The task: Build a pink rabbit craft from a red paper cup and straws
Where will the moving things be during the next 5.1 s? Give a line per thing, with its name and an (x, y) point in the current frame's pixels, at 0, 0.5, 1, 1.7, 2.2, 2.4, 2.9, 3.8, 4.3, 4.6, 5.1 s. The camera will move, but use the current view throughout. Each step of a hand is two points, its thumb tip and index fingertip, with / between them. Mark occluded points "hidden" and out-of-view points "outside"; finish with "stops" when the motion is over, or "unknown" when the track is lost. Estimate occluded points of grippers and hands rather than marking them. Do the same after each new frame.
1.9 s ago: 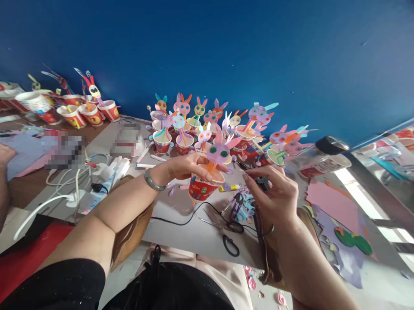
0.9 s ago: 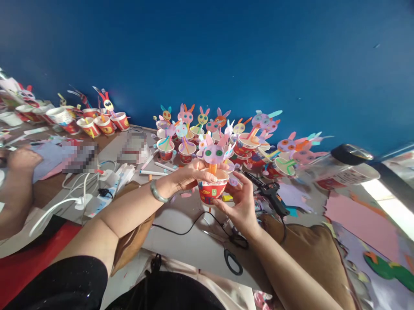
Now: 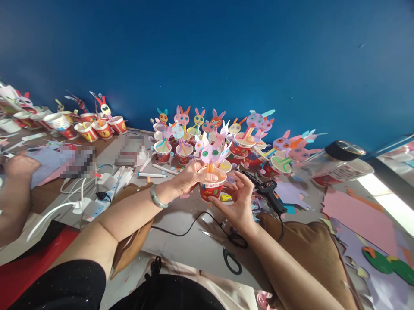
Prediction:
red paper cup with pink rabbit head on orange straws: (212, 178) (212, 179) (220, 178) (243, 170) (243, 170) (245, 171) (243, 172) (246, 170) (242, 172) stops
left hand: (220, 179)/(222, 172) (215, 178)/(219, 172) (210, 163)/(219, 164) (213, 164)/(209, 162) (211, 173)/(211, 170) (211, 178)/(215, 182) (210, 164)/(204, 156) (212, 163)/(205, 160) (229, 185)/(216, 181) (230, 185)/(215, 179) (222, 178)/(211, 174)
right hand: (209, 197)/(233, 174) (210, 196)/(218, 180) (213, 194)/(227, 180) (230, 185)/(252, 172) (228, 187)/(252, 172) (229, 187)/(255, 173) (230, 189)/(253, 171) (232, 186)/(259, 165) (226, 187)/(255, 168) (223, 185)/(250, 168) (227, 181)/(252, 164)

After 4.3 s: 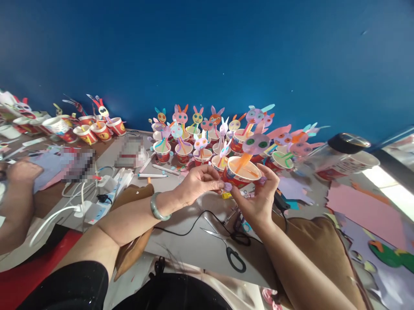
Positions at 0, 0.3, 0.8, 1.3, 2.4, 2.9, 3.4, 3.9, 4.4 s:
red paper cup with pink rabbit head on orange straws: (243, 170) (240, 171) (240, 169) (236, 170) (230, 172) stops
left hand: (230, 183)/(217, 179) (230, 184)/(215, 177) (222, 177)/(211, 172) (226, 181)/(214, 175) (220, 180)/(216, 179) (219, 179)/(217, 180) stops
right hand: (227, 185)/(256, 165) (224, 183)/(251, 165) (228, 179)/(252, 161) (222, 182)/(245, 164) (223, 182)/(236, 169) (221, 182)/(234, 168) unknown

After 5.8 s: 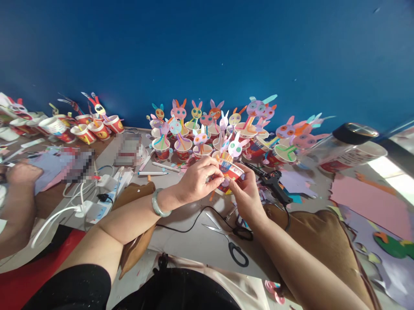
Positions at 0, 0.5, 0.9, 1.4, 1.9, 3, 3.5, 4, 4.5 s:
red paper cup with pink rabbit head on orange straws: (229, 167) (230, 168) (230, 168) (230, 168) (230, 168) (233, 171) (232, 180) (232, 185) (232, 187)
left hand: (224, 177)/(221, 178) (223, 178)/(220, 181) (223, 176)/(219, 179) (221, 170)/(216, 174) (222, 168)/(216, 173) (223, 168)/(216, 173) (223, 170)/(218, 174) (223, 172)/(219, 176) (225, 178)/(221, 177)
right hand: (227, 176)/(235, 166) (226, 177)/(235, 165) (227, 176)/(236, 165) (226, 175)/(236, 165) (222, 179)/(241, 172) (232, 177)/(231, 178) (229, 179)/(231, 182) (229, 180)/(228, 178) (231, 180)/(230, 183)

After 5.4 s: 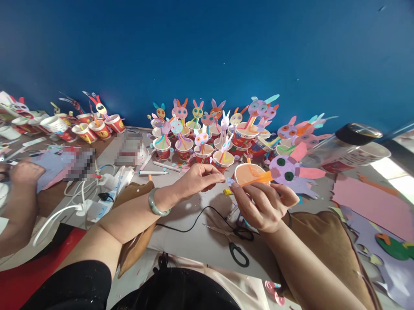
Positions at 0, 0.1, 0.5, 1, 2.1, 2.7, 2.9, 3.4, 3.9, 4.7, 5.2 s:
red paper cup with pink rabbit head on orange straws: (252, 179) (251, 179) (240, 182) (228, 185) (228, 186) (228, 184) (233, 182) (241, 182) (236, 183) stops
left hand: (230, 176)/(220, 184) (230, 177)/(220, 183) (228, 185)/(221, 184) (226, 192)/(218, 194) (220, 196)/(213, 198) (218, 201)/(215, 199) (220, 189)/(217, 187) (219, 159)/(215, 165) (224, 162)/(217, 167) (225, 165)/(217, 168) (226, 166)/(217, 169)
right hand: (239, 184)/(232, 186) (238, 186)/(230, 187) (232, 195)/(221, 200) (226, 204)/(215, 208) (225, 203)/(215, 207) (228, 202)/(218, 201) (230, 196)/(222, 198) (238, 191)/(240, 194) (235, 193)/(237, 199) stops

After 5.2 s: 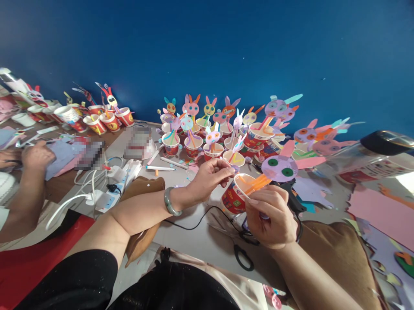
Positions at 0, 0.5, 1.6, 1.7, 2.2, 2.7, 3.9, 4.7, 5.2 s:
left hand: (240, 167)/(228, 169) (242, 169)/(227, 167) (240, 172)/(234, 174) (238, 171)/(235, 173) (235, 172)/(237, 172) (237, 171)/(235, 173) (235, 170)/(234, 172) (231, 166)/(235, 169) (235, 169)/(234, 171)

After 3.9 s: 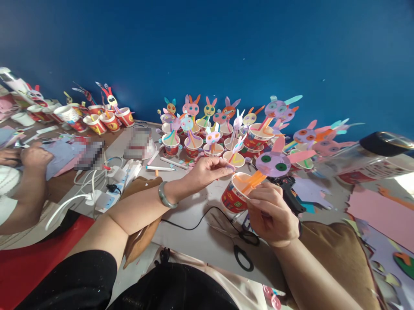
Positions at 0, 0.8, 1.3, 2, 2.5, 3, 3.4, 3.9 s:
red paper cup with pink rabbit head on orange straws: (245, 185) (246, 185) (245, 184) (251, 185) (240, 166) (235, 162) (235, 162) (237, 166)
left hand: (235, 170)/(234, 172) (231, 167)/(235, 169) (235, 169)/(233, 171) (243, 218)/(249, 188) (246, 191)/(242, 174) (241, 185)/(237, 166) (244, 187)/(237, 169) (244, 190)/(238, 171)
right hand: (248, 198)/(248, 205) (249, 198)/(254, 203) (250, 198)/(252, 202) (253, 200)/(259, 203) (244, 193)/(291, 185) (290, 165)/(272, 164) (257, 174)/(258, 163) (253, 177)/(257, 171)

